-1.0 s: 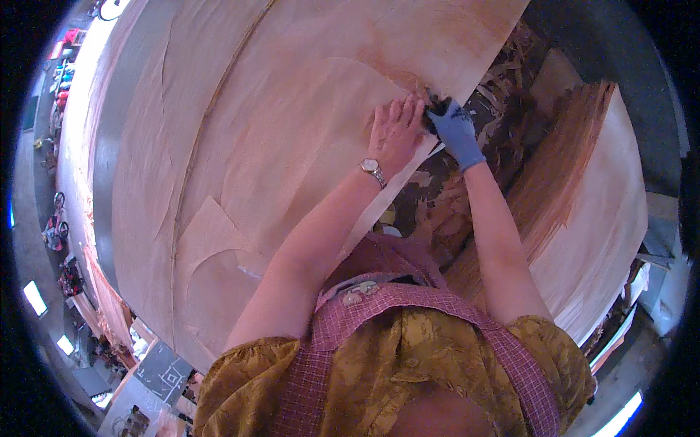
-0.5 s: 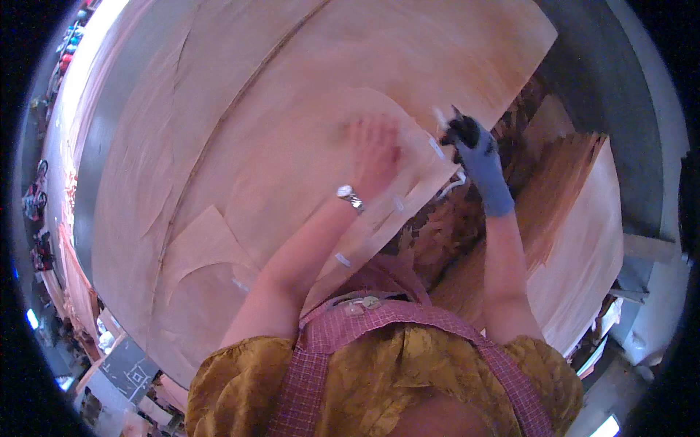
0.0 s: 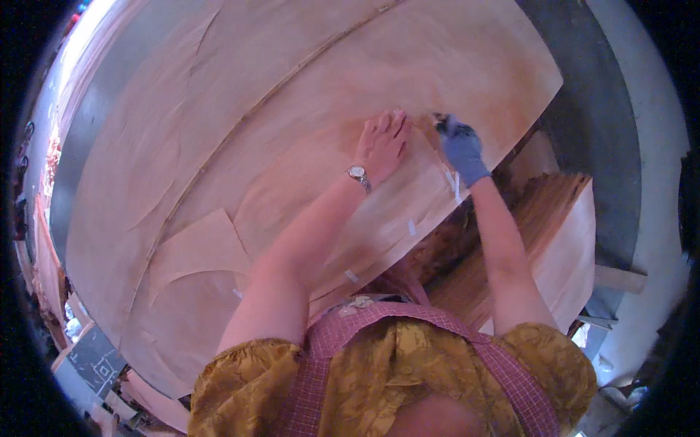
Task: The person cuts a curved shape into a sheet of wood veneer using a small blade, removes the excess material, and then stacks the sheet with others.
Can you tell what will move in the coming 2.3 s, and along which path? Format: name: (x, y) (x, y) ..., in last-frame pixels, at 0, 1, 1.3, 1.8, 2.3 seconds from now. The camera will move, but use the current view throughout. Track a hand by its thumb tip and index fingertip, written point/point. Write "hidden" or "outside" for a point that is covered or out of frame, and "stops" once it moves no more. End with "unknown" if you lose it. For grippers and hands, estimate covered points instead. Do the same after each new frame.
small dark blade: (440, 119) (285, 125) (300, 108) (273, 70) (205, 45)
long white tape strip: (456, 184) (394, 124) (371, 105) (262, 78) (263, 73)
left hand: (403, 143)/(406, 121) (339, 168)/(300, 151) (345, 151)/(305, 133) (329, 143)/(299, 124) (197, 77)/(189, 65)
right hand: (444, 131)/(448, 122) (302, 138)/(300, 117) (316, 120)/(319, 110) (282, 75)/(276, 71) (201, 60)/(205, 64)

